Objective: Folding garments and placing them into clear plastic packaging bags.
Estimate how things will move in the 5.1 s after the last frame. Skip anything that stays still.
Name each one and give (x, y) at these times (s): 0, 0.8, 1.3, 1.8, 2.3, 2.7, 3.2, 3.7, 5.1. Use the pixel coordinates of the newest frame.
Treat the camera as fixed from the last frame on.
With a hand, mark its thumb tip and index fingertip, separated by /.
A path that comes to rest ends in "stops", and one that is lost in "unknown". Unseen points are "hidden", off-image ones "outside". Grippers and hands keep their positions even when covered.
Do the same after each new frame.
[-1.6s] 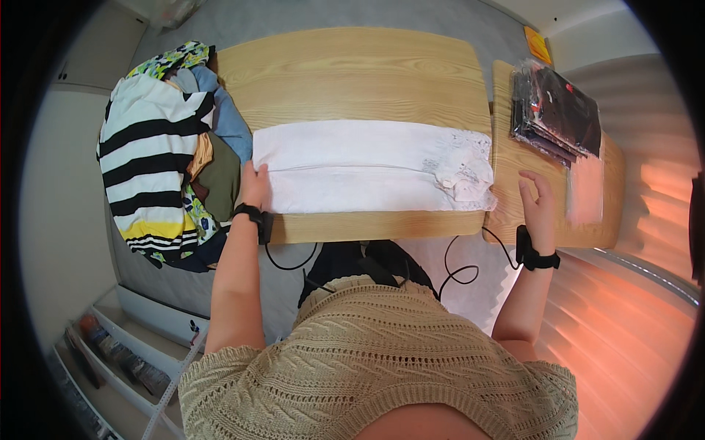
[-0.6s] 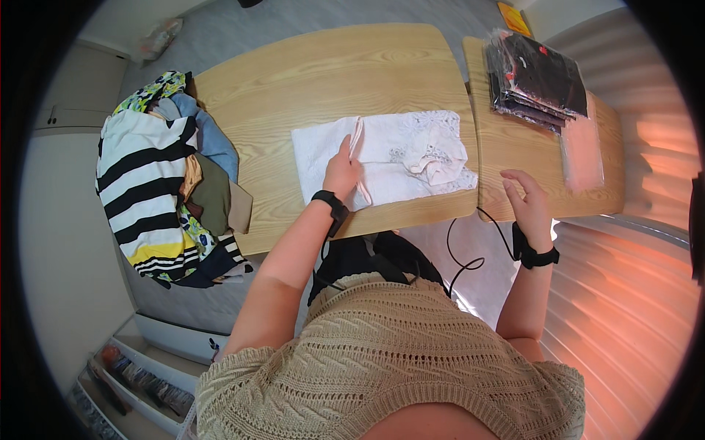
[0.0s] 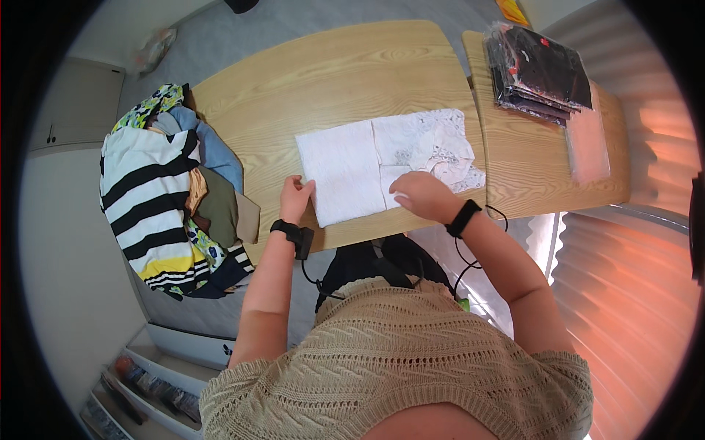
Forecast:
white lace garment: (386, 165) (384, 167) (404, 160) (406, 149) stops
clear plastic bag: (587, 141) (587, 141) (587, 141) (587, 141) (587, 141) (587, 141) (587, 141) (586, 129) (404, 170)
left hand: (310, 182)/(299, 178) (354, 164)/(353, 148) (383, 172)/(386, 149) (386, 196)/(389, 169) (392, 203)/(407, 179) (395, 197)/(406, 169) (389, 185)/(391, 162) (375, 186)/(380, 163) (346, 193)/(353, 177)
right hand: (399, 197)/(397, 191) (474, 176)/(473, 171) (440, 177)/(445, 181) (443, 160)/(451, 153) (409, 184)/(408, 160) (497, 172)/(494, 169) (574, 185)/(576, 185) (569, 168)/(570, 168) (343, 247)/(346, 241)

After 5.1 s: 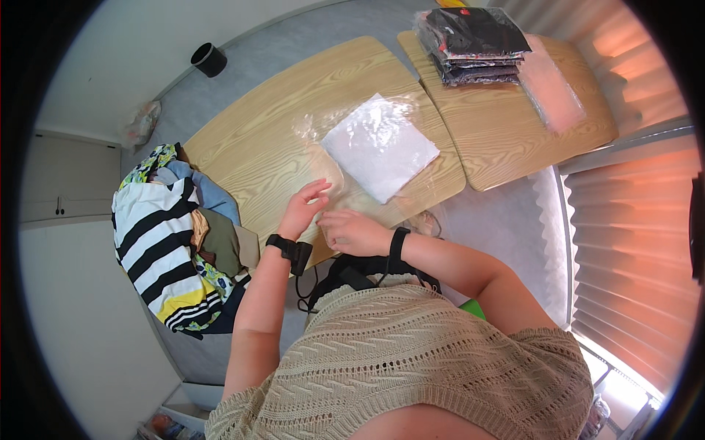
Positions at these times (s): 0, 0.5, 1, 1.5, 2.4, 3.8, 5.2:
white lace garment: (380, 147) (380, 147) (371, 149) (394, 147) (401, 171) (389, 172) (406, 182)
clear plastic bag: (363, 159) (304, 181) (285, 186) stops
left hand: (326, 201)/(330, 185) (259, 217)/(257, 200) (255, 224)/(249, 211) (303, 230)/(299, 211) (354, 189)/(356, 171) (378, 227)/(386, 212) (387, 218)/(390, 190)
right hand: (332, 248)/(335, 243) (410, 146)/(406, 140) (387, 139)/(400, 131) (415, 139)/(413, 133) (425, 205)/(423, 188) (392, 207)/(384, 191) (436, 190)/(431, 189)

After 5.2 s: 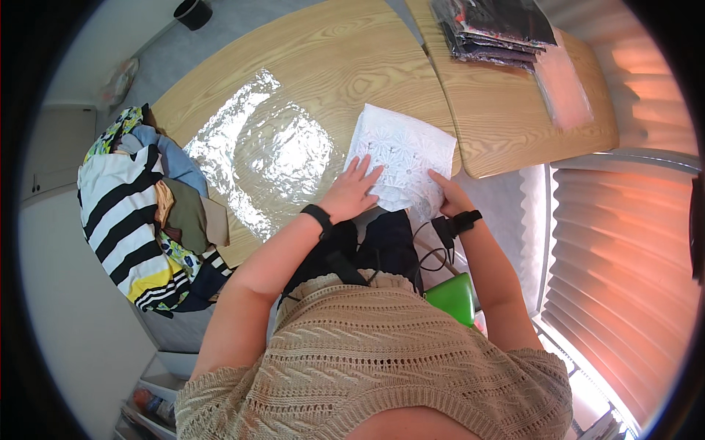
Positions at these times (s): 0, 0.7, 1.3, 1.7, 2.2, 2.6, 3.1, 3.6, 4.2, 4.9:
white lace garment: (400, 159) (405, 144) (467, 135) (392, 166) (401, 172) (406, 172) (408, 174) (402, 185) (368, 188) (352, 163)
clear plastic bag: (264, 152) (265, 143) (271, 129) (265, 132) (268, 131) (269, 129) (269, 129) (259, 133) (255, 127) (247, 128)
left hand: (373, 196)/(380, 166) (300, 209)/(298, 181) (318, 203)/(317, 178) (306, 194)/(306, 172) (312, 202)/(308, 177) (306, 194)/(295, 171) (297, 186)/(294, 171) (297, 187)/(301, 170) (290, 191)/(286, 162) (291, 189)/(286, 162)
right hand: (430, 171)/(424, 168) (439, 156)/(427, 144) (503, 160)/(489, 135) (429, 179)/(414, 153) (436, 185)/(420, 161) (440, 186)/(425, 161) (444, 190)/(428, 166) (439, 198)/(422, 172) (404, 200)/(386, 173) (383, 167)/(374, 161)

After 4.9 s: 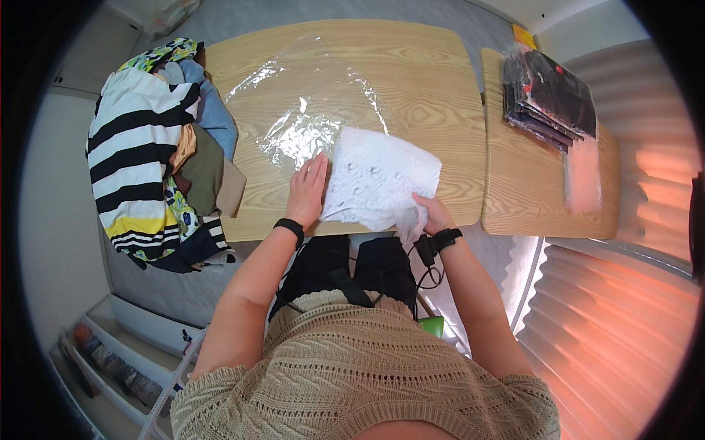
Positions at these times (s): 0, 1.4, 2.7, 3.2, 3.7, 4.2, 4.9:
white lace garment: (381, 181) (358, 135) (320, 108) (307, 122) (308, 117) (301, 111) (281, 96)
clear plastic bag: (308, 110) (312, 102) (311, 91) (297, 103) (309, 114) (307, 115) (296, 115)
left hand: (317, 185)/(323, 158) (347, 178)/(333, 154) (346, 188)/(332, 163) (349, 202)/(334, 177) (350, 213)/(337, 184) (349, 215)/(337, 184) (347, 221)/(338, 190)
right hand: (410, 195)/(401, 187) (390, 154)/(381, 142) (328, 136)/(329, 127) (332, 146)/(332, 129) (341, 130)/(347, 111) (354, 118)/(357, 114) (311, 101)/(304, 99)

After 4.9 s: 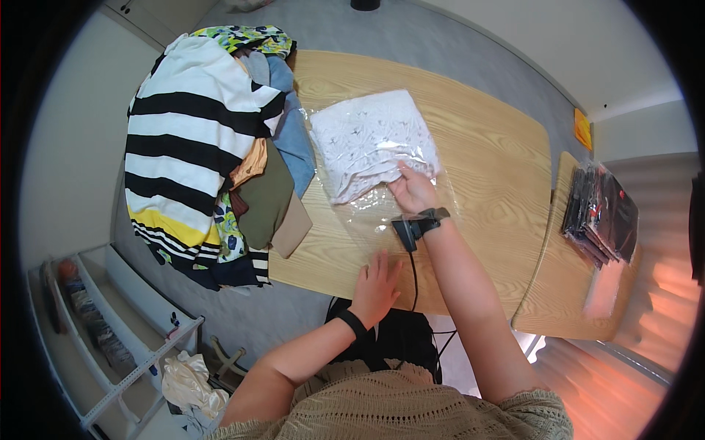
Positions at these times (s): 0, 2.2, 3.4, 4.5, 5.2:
white lace garment: (372, 143) (431, 210) (461, 290) (448, 240) (460, 239)
clear plastic bag: (377, 165) (421, 237) (481, 273) (448, 241) (461, 240)
left hand: (397, 291)/(399, 260) (352, 257)/(381, 249) (387, 192)/(390, 200) (372, 228)/(374, 240) (421, 238)/(430, 216)
right hand: (400, 160)/(392, 153) (477, 280)/(467, 261) (560, 267)/(545, 264) (497, 262)/(495, 263) (430, 234)/(446, 211)

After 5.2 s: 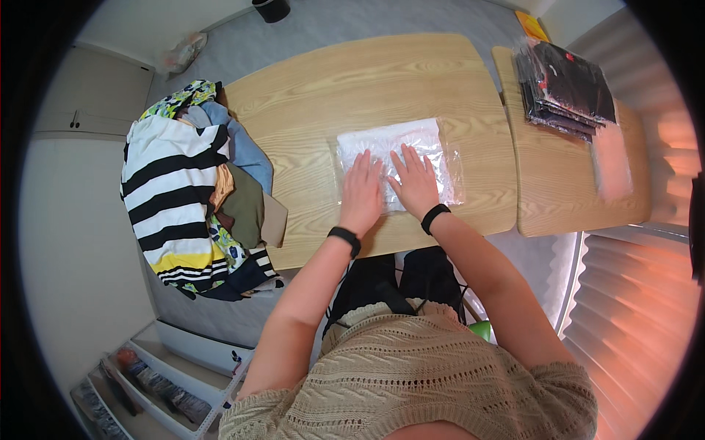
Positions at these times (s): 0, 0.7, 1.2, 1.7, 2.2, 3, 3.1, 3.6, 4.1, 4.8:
white lace garment: (392, 165) (392, 165) (392, 165) (392, 165) (392, 165) (392, 165) (392, 165) (392, 165) (392, 165) (390, 183)
clear plastic bag: (397, 166) (397, 166) (397, 166) (397, 166) (397, 166) (397, 166) (397, 166) (397, 166) (397, 166) (391, 183)
right hand: (389, 177)/(393, 151) (392, 177)/(389, 152) (392, 178)/(389, 152) (453, 179)/(454, 187) (430, 201)/(437, 188) (398, 181)/(400, 157) (398, 180)/(400, 156) (406, 196)/(407, 173) unknown

